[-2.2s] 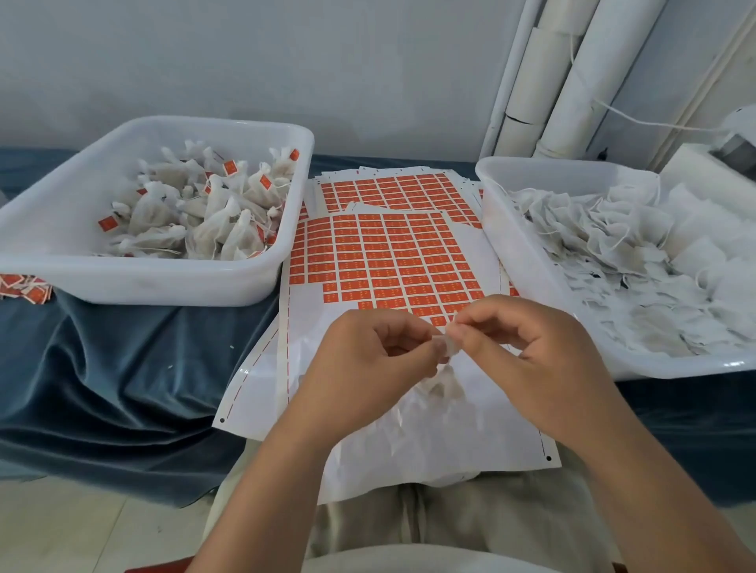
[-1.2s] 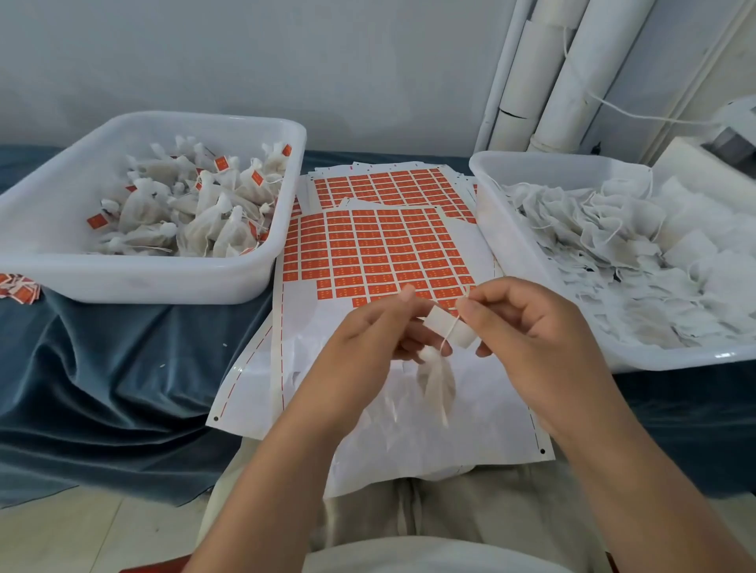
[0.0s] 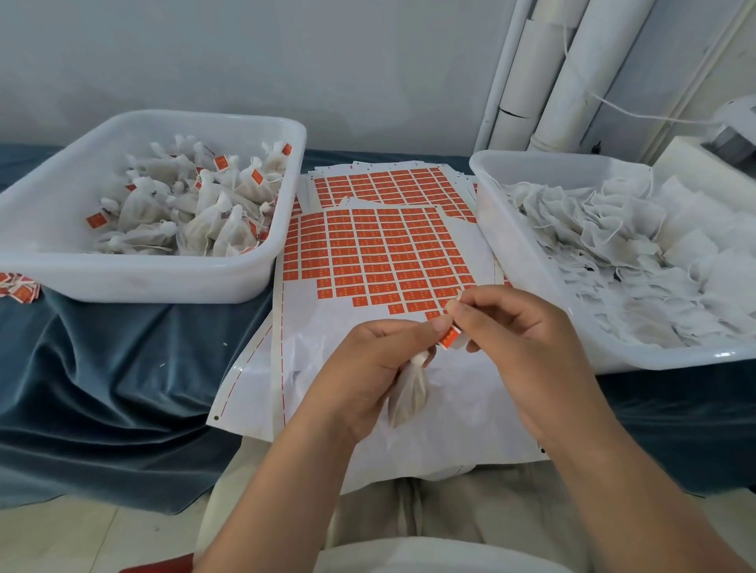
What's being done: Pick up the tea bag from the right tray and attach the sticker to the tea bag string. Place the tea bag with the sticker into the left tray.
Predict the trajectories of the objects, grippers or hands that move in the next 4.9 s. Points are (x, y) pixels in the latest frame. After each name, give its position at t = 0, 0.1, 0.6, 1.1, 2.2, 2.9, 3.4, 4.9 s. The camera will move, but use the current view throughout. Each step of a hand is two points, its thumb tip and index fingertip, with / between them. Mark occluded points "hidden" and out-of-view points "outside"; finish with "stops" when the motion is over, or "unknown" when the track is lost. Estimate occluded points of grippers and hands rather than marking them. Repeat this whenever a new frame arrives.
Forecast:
white tea bag with string: (409, 392) (408, 392) (409, 389) (421, 388) (425, 362) (424, 363) (279, 210) (171, 236)
small orange sticker: (451, 337) (452, 338) (449, 335) (437, 325) (444, 321) (449, 320) (264, 132) (184, 229)
left hand: (448, 309)/(455, 328) (445, 309)/(453, 323) (451, 321)/(446, 330) (436, 328)/(441, 330) (433, 320)/(446, 320) (431, 309)/(449, 324) (256, 129)/(269, 135) (445, 303)/(448, 310)
right hand: (460, 302)/(449, 296) (460, 304)/(450, 297) (447, 302)/(429, 306) (436, 326)/(441, 357) (454, 319)/(446, 345) (454, 311)/(444, 346) (445, 326)/(424, 317) (583, 186)/(578, 176)

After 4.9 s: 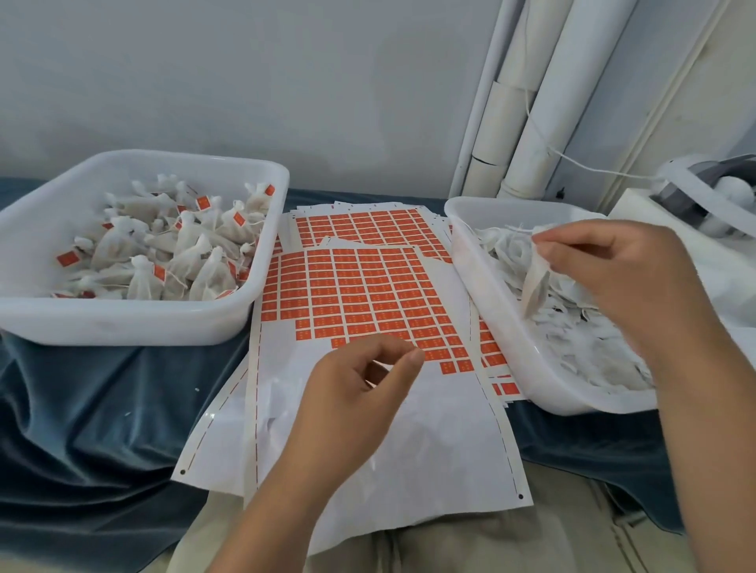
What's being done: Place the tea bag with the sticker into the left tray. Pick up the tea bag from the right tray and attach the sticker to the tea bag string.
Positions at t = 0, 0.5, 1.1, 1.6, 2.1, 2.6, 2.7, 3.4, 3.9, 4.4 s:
white tea bag with string: (535, 281) (399, 386) (404, 385) (401, 383) (412, 414) (526, 432) (521, 457) (505, 468) (509, 460) (494, 466)
left hand: (420, 352)/(423, 357) (423, 364)/(418, 348) (422, 358)/(414, 326) (402, 339)/(419, 370) (420, 356)/(431, 383) (375, 362)/(377, 355) (405, 380)/(398, 365) (413, 394)/(402, 400) (400, 375)/(391, 370) (399, 369)/(395, 368)
right hand: (545, 242)/(540, 233) (427, 349)/(428, 340) (448, 332)/(444, 311) (474, 321)/(469, 303) (493, 326)/(477, 296) (510, 329)/(484, 305) (477, 337)/(451, 330) (437, 366)/(456, 357) (436, 362)/(438, 364) (418, 377)/(425, 367)

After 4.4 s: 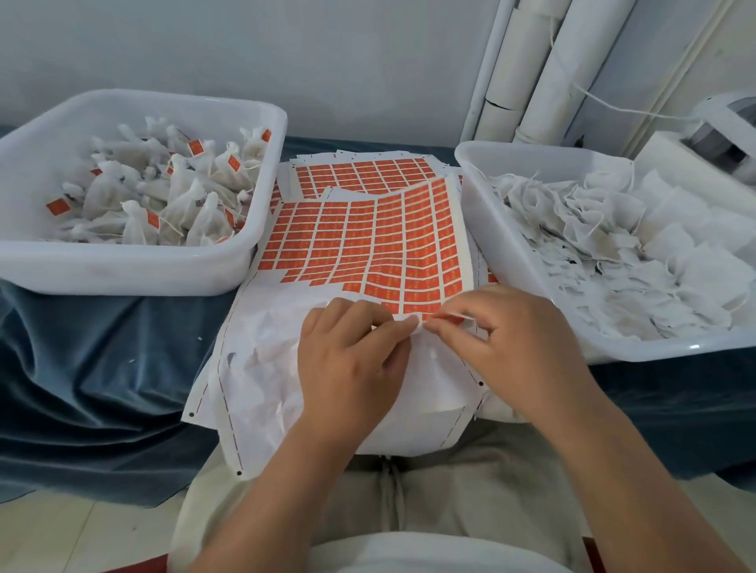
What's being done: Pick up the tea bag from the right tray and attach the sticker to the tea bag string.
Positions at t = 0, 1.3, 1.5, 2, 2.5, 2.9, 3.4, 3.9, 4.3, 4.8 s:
white tea bag with string: (501, 410) (496, 406) (499, 405) (497, 407) (494, 414) (495, 414) (496, 412) (524, 387) (477, 419) (469, 404)
small orange sticker: hidden hidden hidden hidden (432, 332) (433, 338) (429, 339) (479, 267) (447, 281) (427, 305)
left hand: (405, 316)/(401, 316) (405, 328)/(404, 314) (424, 338)/(412, 310) (414, 324)/(405, 317) (418, 328)/(407, 333) (414, 332)/(401, 342) (412, 331)/(400, 341) (445, 345)/(416, 313) (428, 291)/(442, 294) (420, 306)/(420, 317)
right hand: (425, 323)/(431, 315) (449, 299)/(451, 284) (462, 288)/(453, 263) (447, 307)/(446, 305) (430, 330)/(435, 346) (422, 337)/(432, 347) (440, 323)/(449, 344) (514, 262)/(492, 268) (486, 277)/(464, 281) (485, 277)/(447, 306)

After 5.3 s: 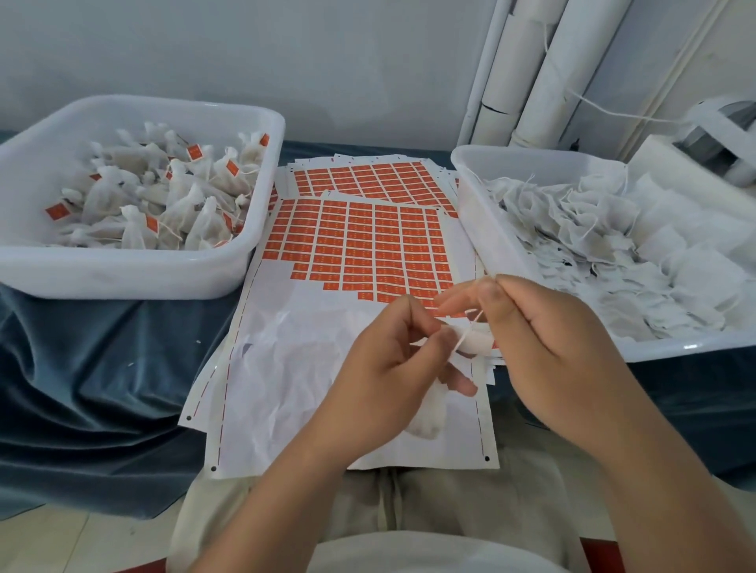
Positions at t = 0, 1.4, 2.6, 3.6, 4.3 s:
white tea bag with string: (429, 410) (502, 365) (422, 337) (431, 360) (404, 370)
small orange sticker: (470, 339) (422, 345) stops
left hand: (450, 328)/(441, 343) (457, 340)/(454, 304) (420, 286)/(465, 295) (426, 345)/(424, 377) (421, 320)/(428, 370)
right hand: (484, 280)/(440, 309) (578, 236)/(538, 284) (454, 286)/(436, 327) (426, 322)/(424, 333) (448, 321)/(437, 325)

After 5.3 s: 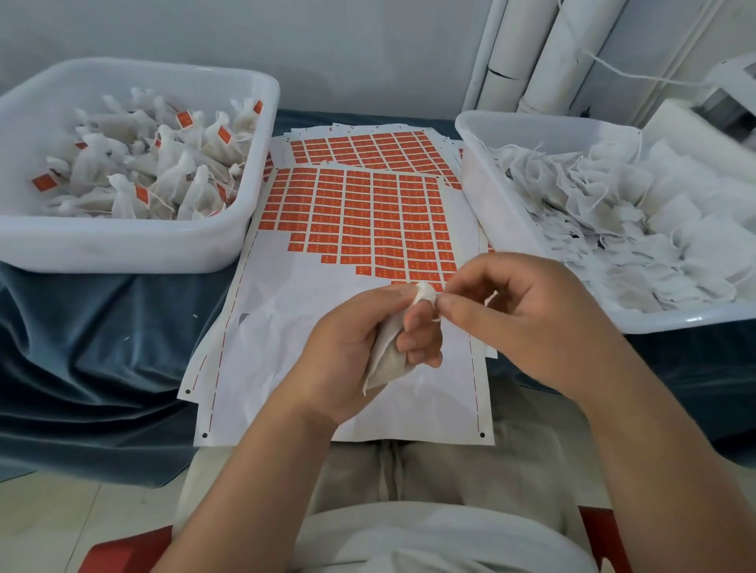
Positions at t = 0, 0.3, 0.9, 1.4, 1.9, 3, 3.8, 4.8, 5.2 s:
white tea bag with string: (393, 346) (394, 340) (434, 319) (394, 326) (436, 329) (463, 376) (406, 391) (372, 375) (370, 382)
small orange sticker: (424, 316) (424, 316) (424, 316) (424, 316) (425, 289) (430, 285) (454, 357) (427, 312) (432, 314)
left hand: (421, 290)/(419, 332) (419, 283)/(424, 327) (431, 276)/(450, 302) (408, 251)/(432, 281) (435, 279)/(442, 289) (429, 277)/(440, 284) (443, 343)/(441, 370) (398, 284)/(377, 339) (421, 301)/(405, 335)
right hand: (437, 300)/(442, 308) (449, 290)/(438, 296) (466, 310)/(465, 327) (459, 314)/(450, 331) (481, 243)/(481, 249) (488, 321)/(475, 339) (481, 354)/(485, 368) (467, 308)/(458, 320) (467, 298)/(460, 307)

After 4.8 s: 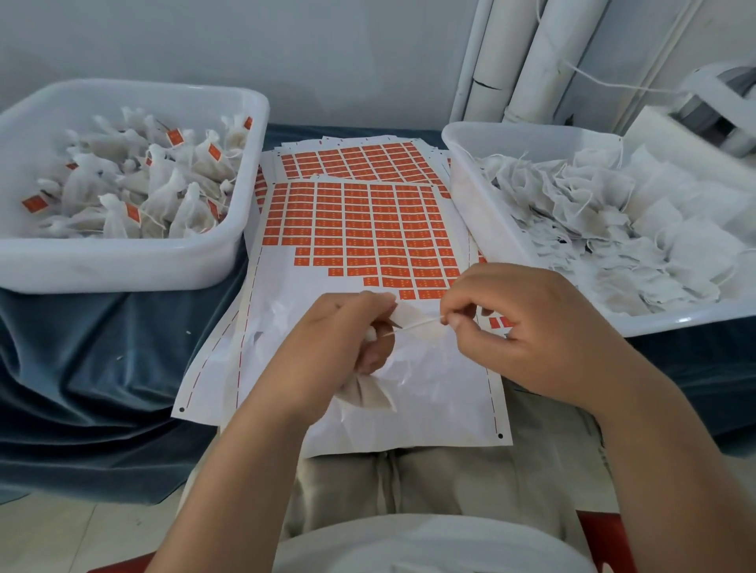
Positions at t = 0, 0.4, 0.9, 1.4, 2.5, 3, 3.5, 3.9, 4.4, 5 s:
white tea bag with string: (365, 388) (363, 394) (366, 390) (366, 395) (380, 369) (404, 374) (405, 354) (403, 354) (402, 346) (194, 220)
small orange sticker: (418, 323) (422, 325) (426, 328) (421, 332) (418, 302) (412, 299) (426, 295) (421, 299) (422, 290) hidden
left hand: (389, 296)/(369, 351) (411, 313)/(397, 346) (419, 323)/(407, 338) (415, 320)/(427, 324) (414, 297)/(416, 304) (413, 291)/(425, 321) (420, 292)/(434, 280) (411, 299)/(430, 302) (424, 288)/(431, 278) (153, 69)/(175, 108)
right hand: (457, 318)/(449, 329) (457, 308)/(450, 316) (448, 310)/(441, 318) (445, 302)/(440, 308) (438, 278)/(428, 282) (410, 290)/(409, 309) (429, 290)/(417, 316) (425, 294)/(423, 323) (424, 291)/(419, 328) (446, 269)/(383, 285)

